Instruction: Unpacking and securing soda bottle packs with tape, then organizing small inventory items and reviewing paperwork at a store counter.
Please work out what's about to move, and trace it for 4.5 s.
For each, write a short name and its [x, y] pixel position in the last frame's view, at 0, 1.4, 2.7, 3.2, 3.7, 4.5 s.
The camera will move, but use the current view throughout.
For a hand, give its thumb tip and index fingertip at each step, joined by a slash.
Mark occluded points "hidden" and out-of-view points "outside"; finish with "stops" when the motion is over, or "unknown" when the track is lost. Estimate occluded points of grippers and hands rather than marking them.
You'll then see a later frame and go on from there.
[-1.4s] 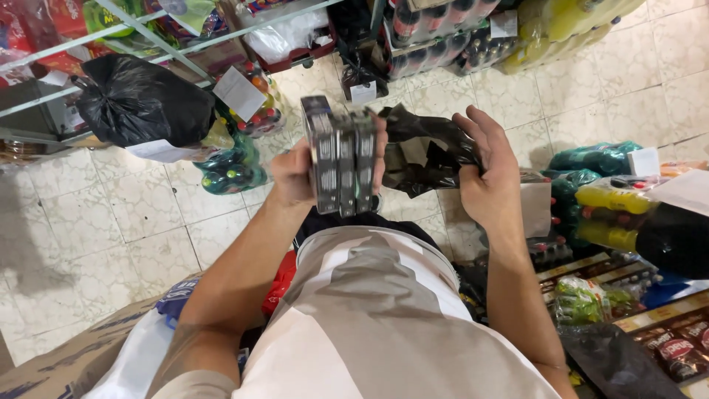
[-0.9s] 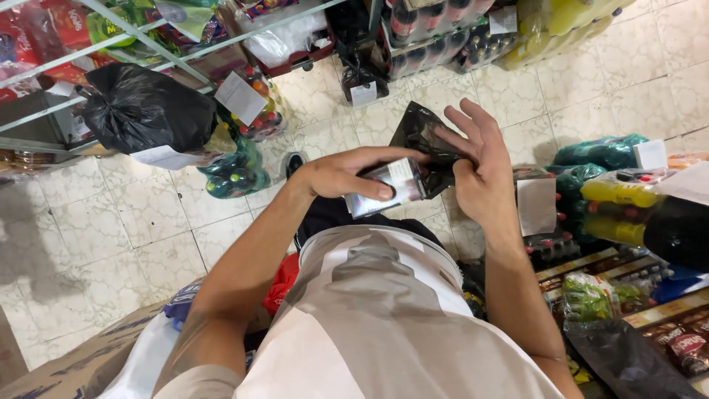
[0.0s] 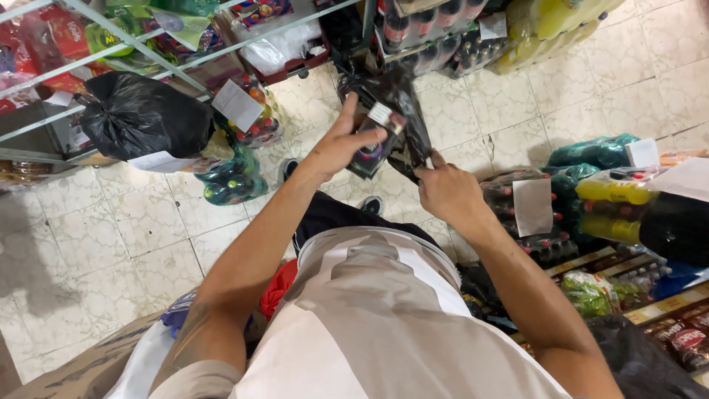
stack of small dark boxes: [374, 140] [340, 142] hidden [304, 178] hidden hidden
small black plastic bag: [401, 116] [369, 138] [373, 171] [313, 170] [185, 163] [167, 197]
left hand: [387, 133]/[353, 94] [340, 133]/[323, 115] [331, 178]/[335, 171] [259, 167]/[259, 128] [71, 164]/[119, 110] [142, 191]/[159, 156]
right hand: [425, 186]/[418, 181] [403, 204]/[399, 164] [422, 184]/[422, 157] [357, 186]/[364, 131] [249, 186]/[258, 139] [189, 203]/[199, 199]

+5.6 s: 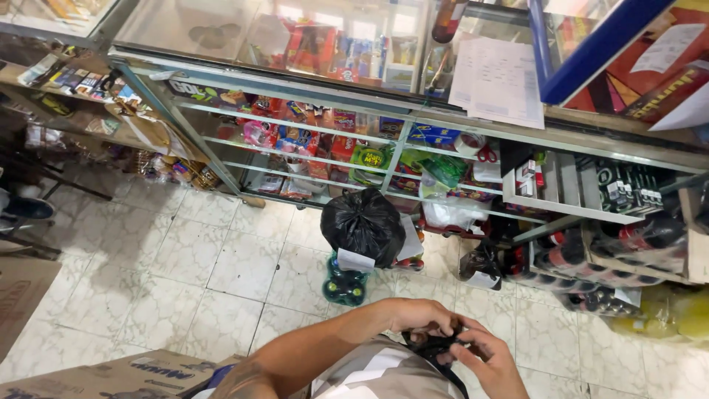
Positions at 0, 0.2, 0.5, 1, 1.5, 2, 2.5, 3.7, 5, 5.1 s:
small black plastic bag: [434, 342] [439, 351] [433, 354] [425, 327] [417, 307] [416, 307] [437, 354] [431, 357] [454, 362] [453, 350]
left hand: [452, 330]/[447, 333] [439, 345]/[435, 344] [447, 339]/[445, 344] [439, 308]/[433, 308] [406, 269]/[408, 278] [416, 285]/[408, 287] [449, 332]/[436, 330] [445, 356]/[450, 332] [469, 381]/[481, 366] [468, 335]/[465, 309]
right hand: [453, 343]/[446, 350] [460, 330]/[456, 340] [445, 358]/[434, 344] [439, 335]/[444, 321] [468, 333]/[464, 352] [463, 339]/[459, 347] [455, 358]/[451, 322] [449, 358]/[449, 339] [424, 357]/[436, 332] [432, 347]/[435, 333]

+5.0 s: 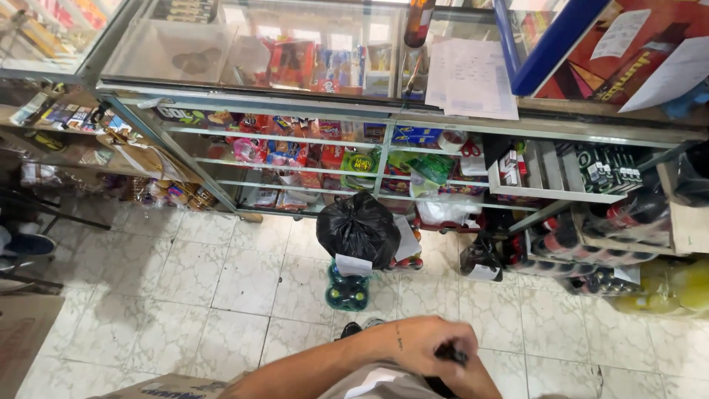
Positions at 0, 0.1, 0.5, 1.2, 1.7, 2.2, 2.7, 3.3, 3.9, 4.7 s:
small black plastic bag: [449, 355] [447, 343] [461, 334] [461, 321] [445, 315] [447, 310] [441, 314] stops
left hand: [460, 371]/[472, 355] [458, 327]/[453, 302] [462, 340]/[466, 318] [465, 338]/[485, 301] [447, 332]/[459, 296] [445, 288]/[442, 296] [436, 283]/[446, 285] [431, 282]/[429, 299] [431, 286]/[419, 302] [429, 284]/[416, 299]
right hand: [422, 354]/[431, 328] [428, 343]/[432, 330] [470, 311]/[476, 315] [451, 303]/[458, 299] [438, 328]/[439, 309] [426, 326]/[440, 310] [421, 327]/[433, 293] [430, 329]/[439, 317] stops

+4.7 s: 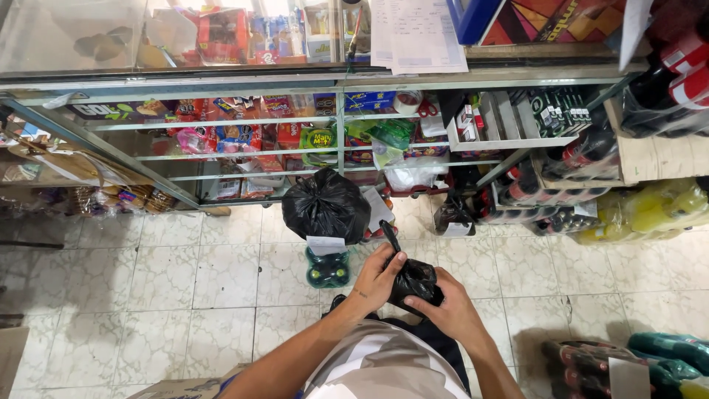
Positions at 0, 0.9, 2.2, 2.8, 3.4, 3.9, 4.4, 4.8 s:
small black plastic bag: [414, 283] [413, 279] [411, 275] [410, 271] [407, 265] [398, 271] [384, 289] [431, 294]
left hand: [402, 252]/[392, 269] [400, 249]/[396, 266] [400, 242]/[391, 259] [400, 239]/[386, 255] [396, 233]/[382, 250] [391, 240]/[373, 259] [369, 274]/[371, 266] [414, 285]/[413, 284]
right hand: [408, 296]/[412, 280] [405, 293]/[410, 280] [405, 287]/[409, 270] [404, 283]/[409, 265] [402, 279]/[407, 258] [389, 286]/[399, 281] [379, 300]/[372, 280] [434, 296]/[436, 290]

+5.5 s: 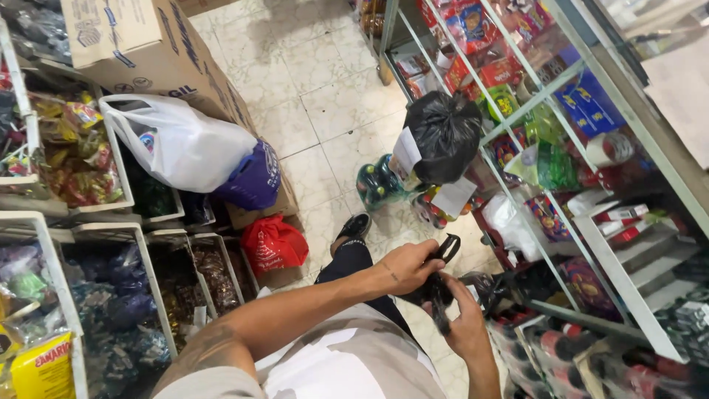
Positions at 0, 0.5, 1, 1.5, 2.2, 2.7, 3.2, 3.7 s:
small black plastic bag: [432, 290] [458, 281] [444, 319] [427, 326] [424, 318] [455, 322] [456, 341] [469, 318]
left hand: [441, 262]/[431, 263] [447, 249]/[442, 255] [464, 300]/[442, 293] [454, 331]/[447, 322] [453, 316]/[449, 315] [453, 341]/[456, 333] [470, 350]/[477, 340] [476, 315]/[458, 318]
right hand: [426, 303]/[438, 274] [470, 331]/[466, 322] [470, 337]/[463, 346] [454, 340]/[454, 320] unknown

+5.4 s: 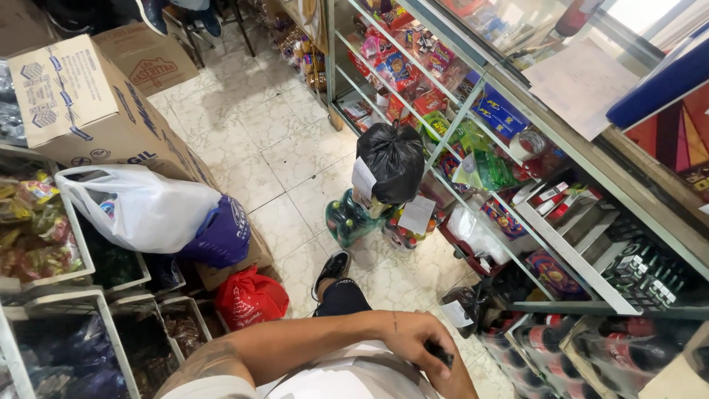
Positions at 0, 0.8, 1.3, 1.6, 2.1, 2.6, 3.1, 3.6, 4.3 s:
small black plastic bag: [439, 355] [444, 331] [442, 318] [458, 296] [444, 240] [411, 185] [402, 183] [399, 186] [390, 221]
left hand: [448, 371]/[440, 367] [436, 351]/[443, 319] [435, 329]/[444, 295] [456, 295]/[453, 286] [428, 239]/[457, 221] [401, 183]/[420, 180] [420, 163]/[415, 167] [420, 177]/[411, 180] [393, 215]/[399, 225]

